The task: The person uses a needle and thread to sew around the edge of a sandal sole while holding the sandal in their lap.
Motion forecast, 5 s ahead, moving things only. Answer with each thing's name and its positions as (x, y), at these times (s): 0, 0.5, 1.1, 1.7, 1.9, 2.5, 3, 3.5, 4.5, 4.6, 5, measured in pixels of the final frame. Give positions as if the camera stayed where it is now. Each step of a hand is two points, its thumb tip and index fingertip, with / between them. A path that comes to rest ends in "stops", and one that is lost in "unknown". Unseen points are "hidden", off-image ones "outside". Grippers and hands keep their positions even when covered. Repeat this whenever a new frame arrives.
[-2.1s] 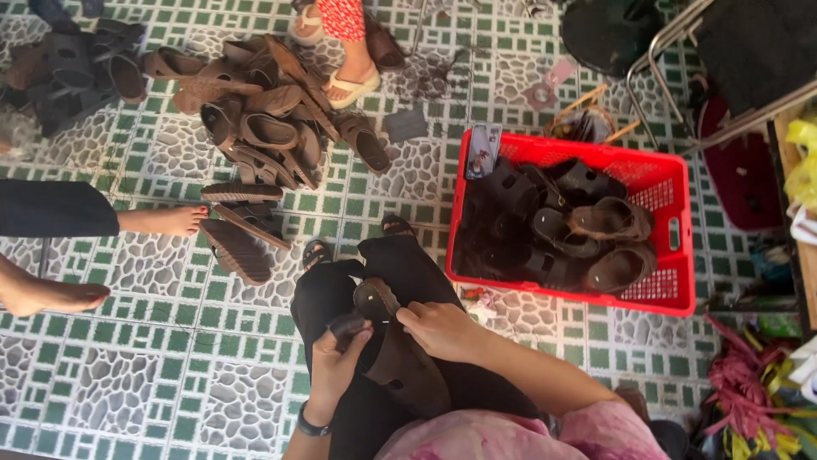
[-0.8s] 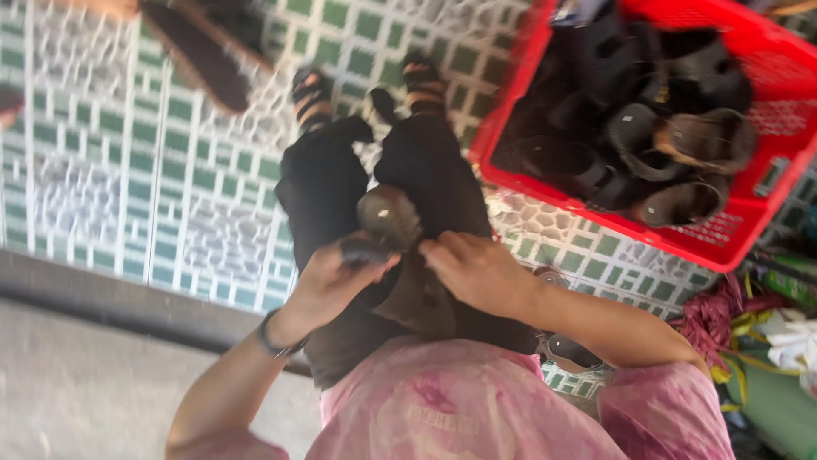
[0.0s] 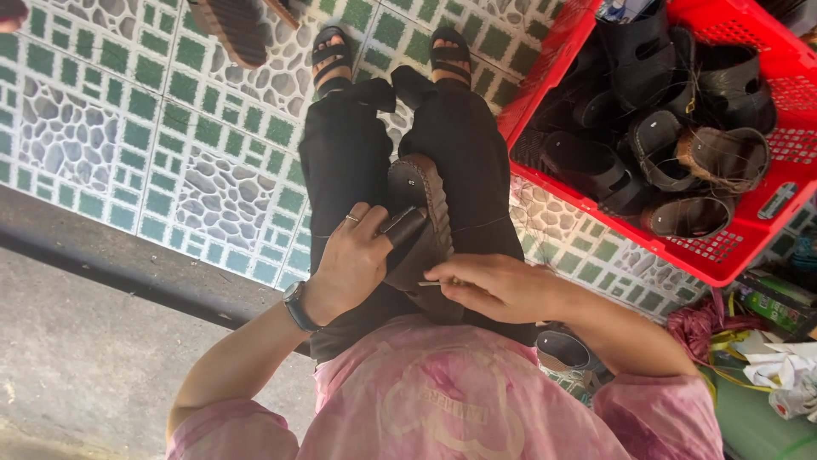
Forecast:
brown slide sandal: (426, 236) (426, 241) (425, 247) (426, 239) (431, 247) (426, 250) (418, 225) (430, 220) (419, 242) stops
wooden-handled sewing awl: (434, 282) (444, 267) (456, 250) (463, 243) (465, 241) (471, 235) (472, 229) (489, 228) (470, 239) stops
left hand: (372, 233)/(379, 254) (337, 225)/(343, 238) (396, 232)/(407, 256) (392, 212)/(382, 177) (420, 239)/(410, 194) (404, 231)/(372, 166) (422, 230)/(385, 168) (434, 231)/(391, 163) (421, 237)/(377, 169) (418, 237)/(373, 169) (411, 238)/(365, 169)
right hand: (452, 281)/(428, 276) (606, 199)/(599, 204) (463, 218)/(444, 214) (472, 230)/(438, 219) (477, 236)/(437, 219) (474, 117)/(468, 106) (426, 82)/(445, 28) (400, 99)/(397, 94) (410, 86)/(411, 61) (411, 82)/(411, 65) (415, 88)/(415, 53)

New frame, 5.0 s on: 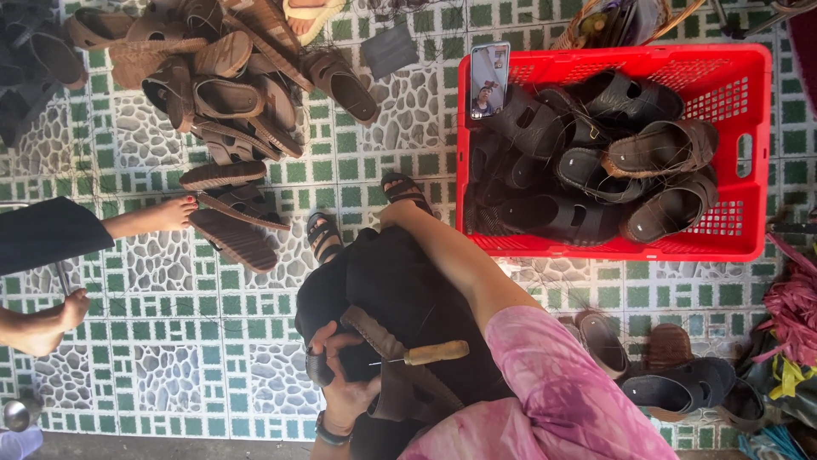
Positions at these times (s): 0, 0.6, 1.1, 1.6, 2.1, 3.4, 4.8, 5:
left hand: (385, 370)/(322, 337) (382, 374)/(316, 345) (381, 376)/(312, 345) (379, 376)/(311, 346) (379, 375)/(311, 345) (375, 378)/(304, 350) stops
right hand: (379, 232)/(371, 207) (377, 230)/(385, 181) (380, 231)/(384, 189) (383, 230)/(384, 212) (381, 229)/(382, 219) (377, 231)/(372, 206) (372, 225)/(382, 182) (378, 228)/(379, 214)

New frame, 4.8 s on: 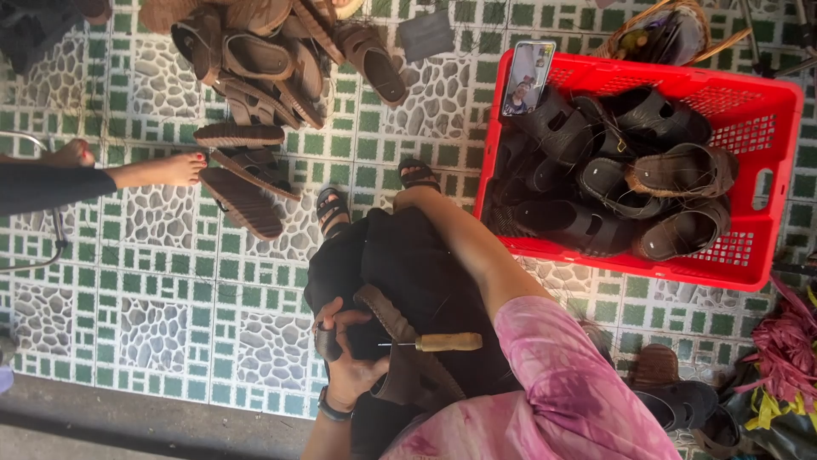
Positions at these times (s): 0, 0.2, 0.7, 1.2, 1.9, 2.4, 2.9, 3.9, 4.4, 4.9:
left hand: (396, 347)/(325, 316) (391, 352)/(322, 318) (393, 347)/(324, 315) (393, 349)/(325, 314) (393, 348)/(326, 313) (396, 345)/(356, 313) (393, 346)/(326, 310) (399, 344)/(349, 308) (394, 347)/(338, 306) (393, 347)/(333, 305)
right hand: (389, 206)/(404, 165) (394, 210)/(395, 197) (400, 212)/(398, 199) (397, 206)/(395, 201) (395, 212)/(387, 199) (388, 205)/(386, 196) (395, 212)/(394, 206) (392, 204)/(395, 200) (388, 207)/(391, 198) (388, 211)/(384, 195)

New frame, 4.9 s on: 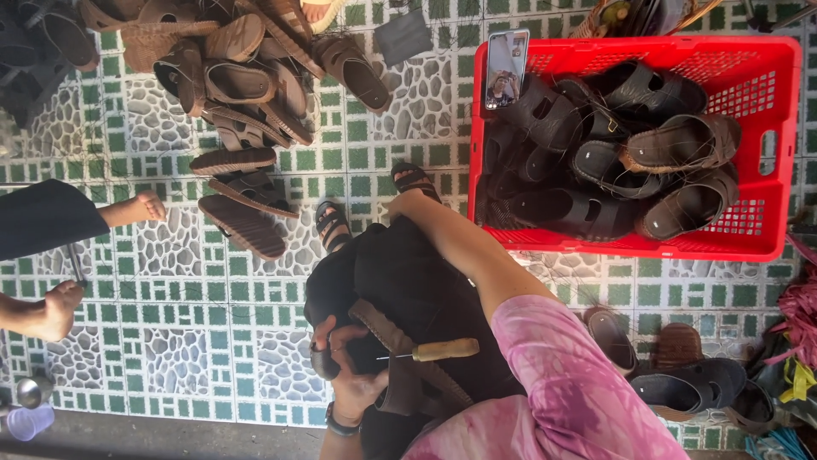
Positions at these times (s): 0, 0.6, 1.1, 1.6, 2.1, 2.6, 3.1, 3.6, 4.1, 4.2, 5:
left hand: (391, 368)/(326, 332) (394, 364)/(320, 335) (391, 368)/(332, 333) (389, 371)/(331, 336) (389, 374)/(316, 341) (391, 367)/(317, 344) (391, 368)/(321, 339) (390, 366)/(314, 343) stops
right hand: (385, 222)/(379, 206) (393, 219)/(399, 193) (391, 218)/(392, 202) (383, 207)/(395, 172) (390, 216)/(387, 198) (391, 211)/(393, 206) (395, 214)/(392, 202) (397, 215)/(399, 211) (391, 211)/(397, 208) (393, 212)/(397, 208) (392, 214)/(394, 216)

